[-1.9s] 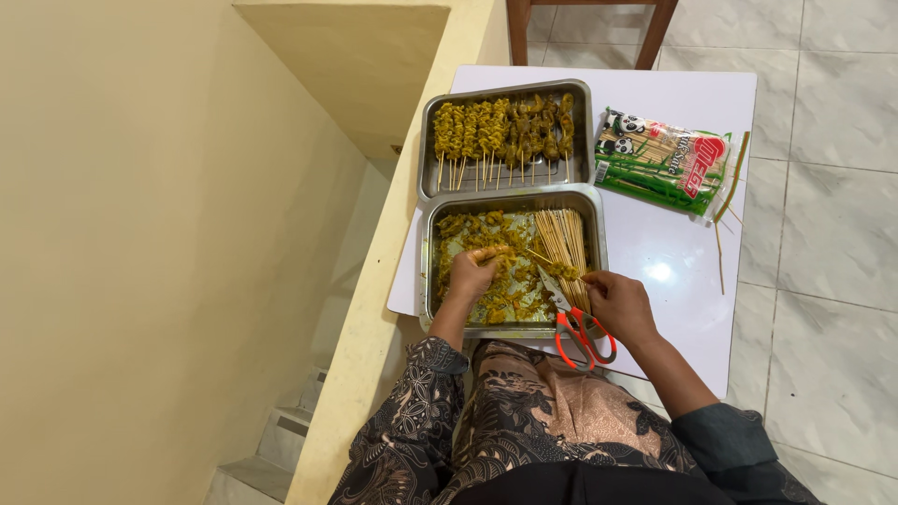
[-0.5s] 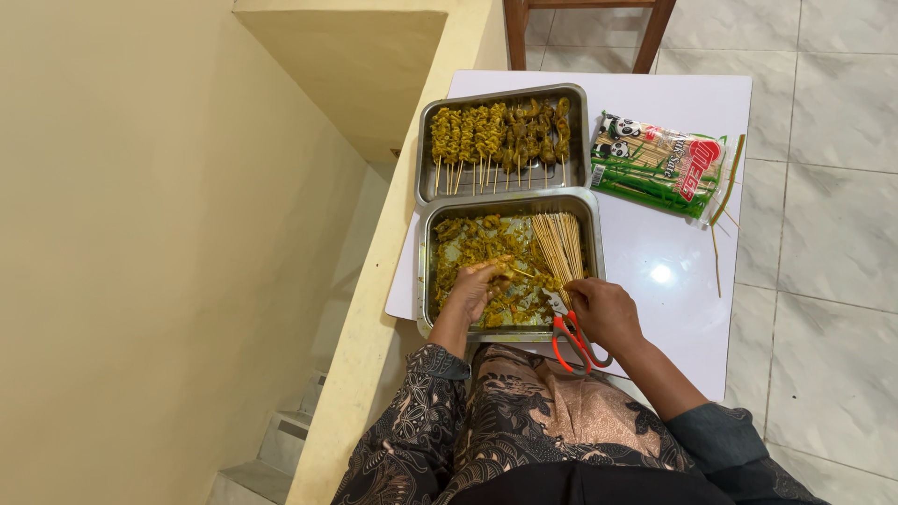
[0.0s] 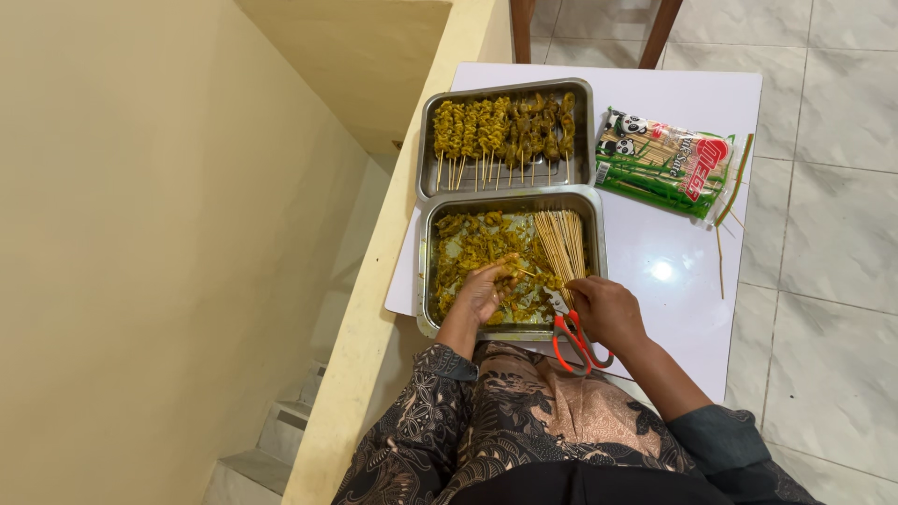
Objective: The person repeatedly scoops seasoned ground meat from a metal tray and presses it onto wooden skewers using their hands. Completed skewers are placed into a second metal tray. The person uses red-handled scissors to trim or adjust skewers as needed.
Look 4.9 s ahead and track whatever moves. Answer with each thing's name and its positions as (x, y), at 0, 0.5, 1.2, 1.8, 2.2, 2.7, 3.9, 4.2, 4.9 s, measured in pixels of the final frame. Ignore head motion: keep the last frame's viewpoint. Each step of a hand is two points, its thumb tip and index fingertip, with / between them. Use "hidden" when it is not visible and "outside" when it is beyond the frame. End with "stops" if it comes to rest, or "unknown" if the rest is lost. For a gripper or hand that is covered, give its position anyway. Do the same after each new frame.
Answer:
wooden skewer with meat: (542, 279) (542, 279) (541, 281) (534, 279) (526, 284) (524, 288) (524, 292) (524, 294) (534, 304)
yellow seasoned meat strip: (509, 268) (504, 268) (497, 267) (484, 267) (491, 261) (491, 262) (495, 258) stops
left hand: (509, 267)/(512, 260) (502, 271)/(508, 263) (498, 274)/(499, 265) (490, 273)/(489, 267) (491, 268)/(492, 257) (488, 266)/(493, 258) (499, 257)/(498, 249) (498, 266)/(493, 258) (505, 267)/(494, 251)
right hand: (573, 293)/(570, 287) (578, 294)/(571, 283) (584, 294)/(577, 287) (578, 304)/(570, 290) (566, 322)/(547, 307) (553, 321)/(545, 315) (544, 331)/(544, 330) (564, 326)/(544, 320) (585, 349)/(586, 313)

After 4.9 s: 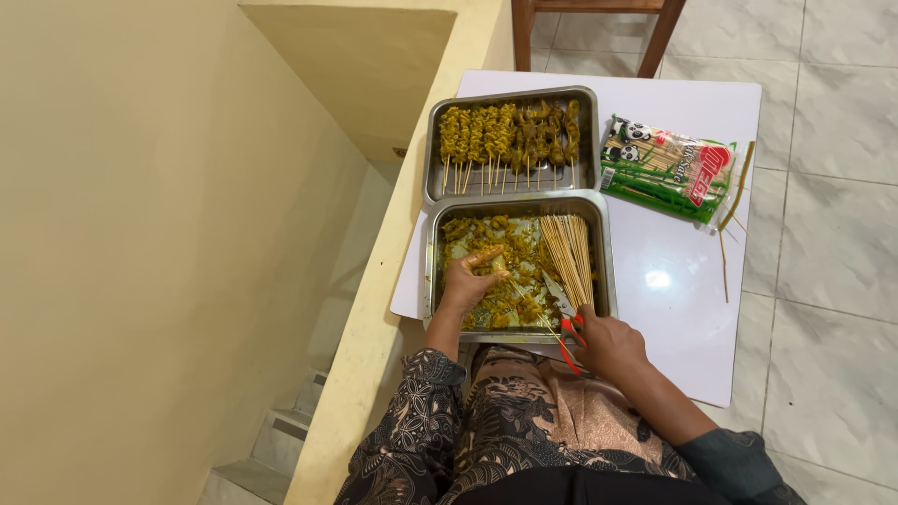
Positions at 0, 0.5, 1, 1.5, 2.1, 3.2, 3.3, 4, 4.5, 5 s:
red-handled scissors: (570, 324) (591, 311) (623, 319) (580, 322) (561, 319) (553, 310) (558, 304) (557, 276) stops
wooden skewer with meat: (533, 309) (537, 301) (540, 298) (530, 300) (529, 297) (528, 296) (526, 295) (525, 297) (526, 280) (526, 280)
yellow seasoned meat strip: (498, 265) (501, 259) (508, 253) (512, 254) (509, 249) (506, 259) (501, 256) (487, 272) (473, 266) (474, 262)
left hand: (504, 273)/(493, 256) (502, 263)/(499, 252) (504, 260)/(502, 247) (516, 262)/(515, 242) (516, 265)/(511, 238) (513, 258)/(510, 249) (506, 259)/(507, 246) (484, 272)/(483, 260) (477, 269)/(472, 259) (488, 273)/(482, 259)
right hand: (584, 354)/(585, 318) (594, 348)/(609, 316) (613, 362)/(653, 319) (575, 344)/(574, 308) (560, 330)/(548, 315) (542, 318)/(537, 317) (548, 316)/(557, 315) (571, 320)/(566, 320) (573, 301)/(565, 290) (566, 300)/(563, 292)

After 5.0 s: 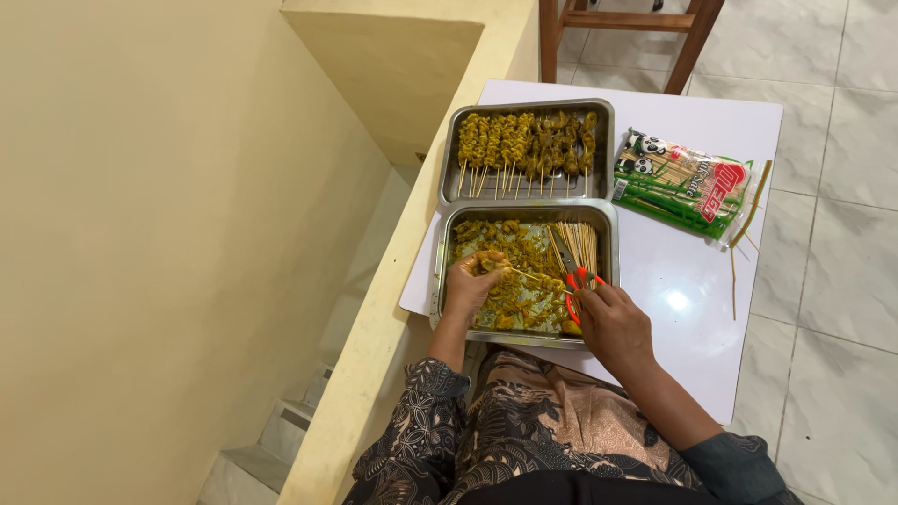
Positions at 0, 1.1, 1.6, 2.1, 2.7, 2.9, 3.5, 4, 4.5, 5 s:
wooden skewer with meat: (543, 281) (552, 280) (549, 279) (550, 277) (553, 271) (553, 267) (564, 243) (578, 265) (583, 273) (582, 260)
yellow seasoned meat strip: (492, 261) (515, 264) (524, 268) (525, 264) (526, 259) (528, 255) hidden hidden hidden hidden
left hand: (505, 272)/(501, 258) (504, 266)/(503, 246) (509, 262)/(511, 251) (506, 260)/(511, 253) (511, 260)/(509, 247) (514, 254)/(513, 243) (517, 236)/(514, 227) (538, 275)/(545, 268) (556, 281)/(547, 275) (547, 262)/(542, 261)
right hand: (582, 303)/(579, 294) (598, 298)/(589, 289) (596, 300)/(587, 291) (593, 299)/(584, 291) (596, 294)/(588, 286) (595, 292)/(586, 283) (605, 271)/(597, 259) (623, 291)/(615, 279) (627, 297)/(618, 289) (627, 286)/(617, 278)

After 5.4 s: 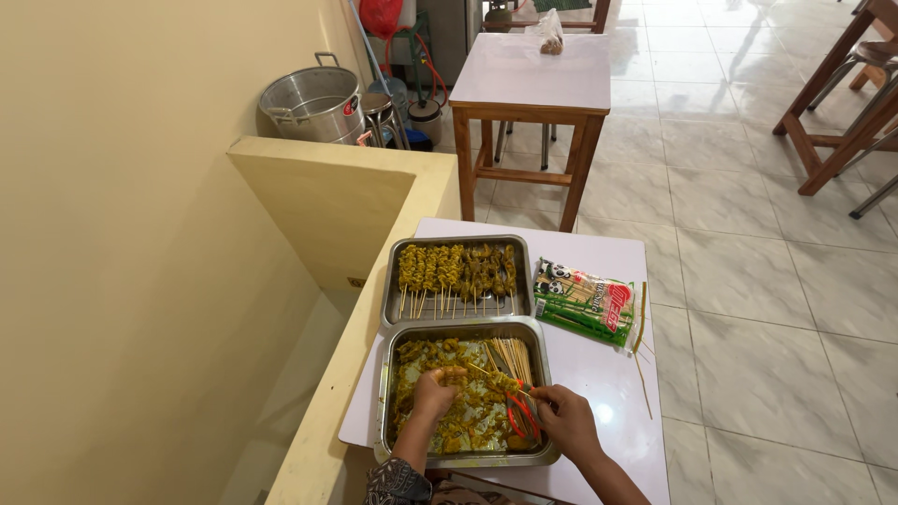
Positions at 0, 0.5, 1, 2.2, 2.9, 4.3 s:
left hand: (459, 386)/(463, 371) (464, 376)/(460, 359) (463, 374)/(454, 353) (458, 374)/(457, 358) (456, 372)/(457, 369) (452, 366)/(462, 366)

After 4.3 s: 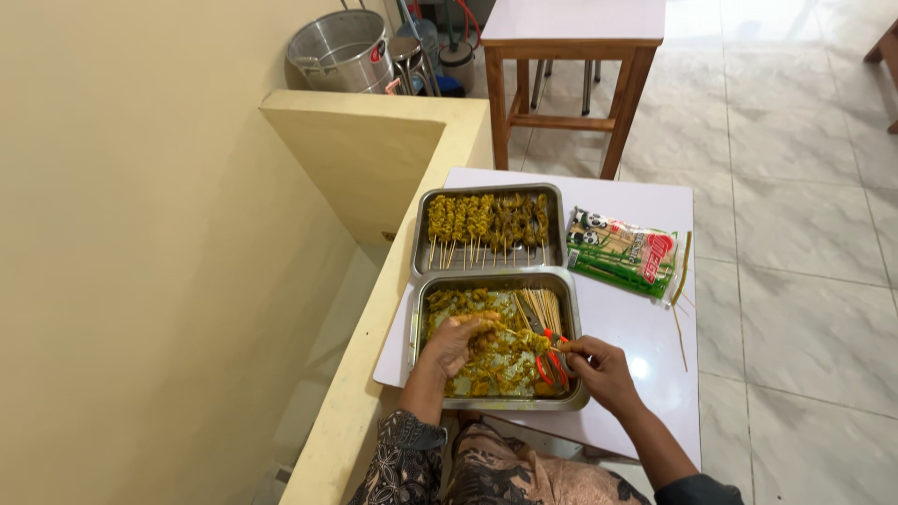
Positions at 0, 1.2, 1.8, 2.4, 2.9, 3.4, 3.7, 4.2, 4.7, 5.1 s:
wooden skewer with meat: (532, 341) (521, 318) (550, 332) (566, 330) (545, 333) (534, 334) stops
yellow seasoned meat strip: (495, 327) (501, 310) hidden hidden hidden hidden hidden hidden hidden hidden
left hand: (483, 317)/(493, 317) (499, 312)/(499, 298) (466, 335)/(464, 325) (503, 336)/(509, 331) (499, 325)/(494, 300) (488, 308)/(488, 299) (499, 314)/(492, 301) (497, 317)/(492, 297) stops
right hand: (570, 355)/(560, 350) (555, 335)/(551, 327) (586, 354)/(582, 345) (598, 356)/(595, 346) (581, 353)/(578, 344) (567, 351)/(562, 344) stops

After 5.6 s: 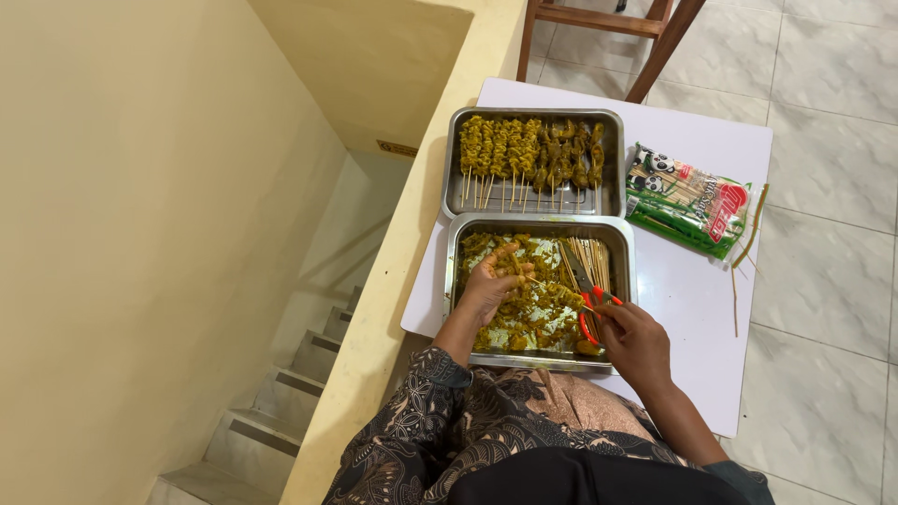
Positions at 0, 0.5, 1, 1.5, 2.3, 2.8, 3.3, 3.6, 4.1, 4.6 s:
left hand: (523, 276)/(515, 245) (522, 278)/(521, 248) (528, 280)/(521, 252) (518, 274)/(521, 263) (514, 274)/(515, 261) (512, 273)/(516, 258) (515, 269)/(521, 259) (520, 271)/(525, 262) (517, 268)/(522, 258) (520, 270)/(530, 260)

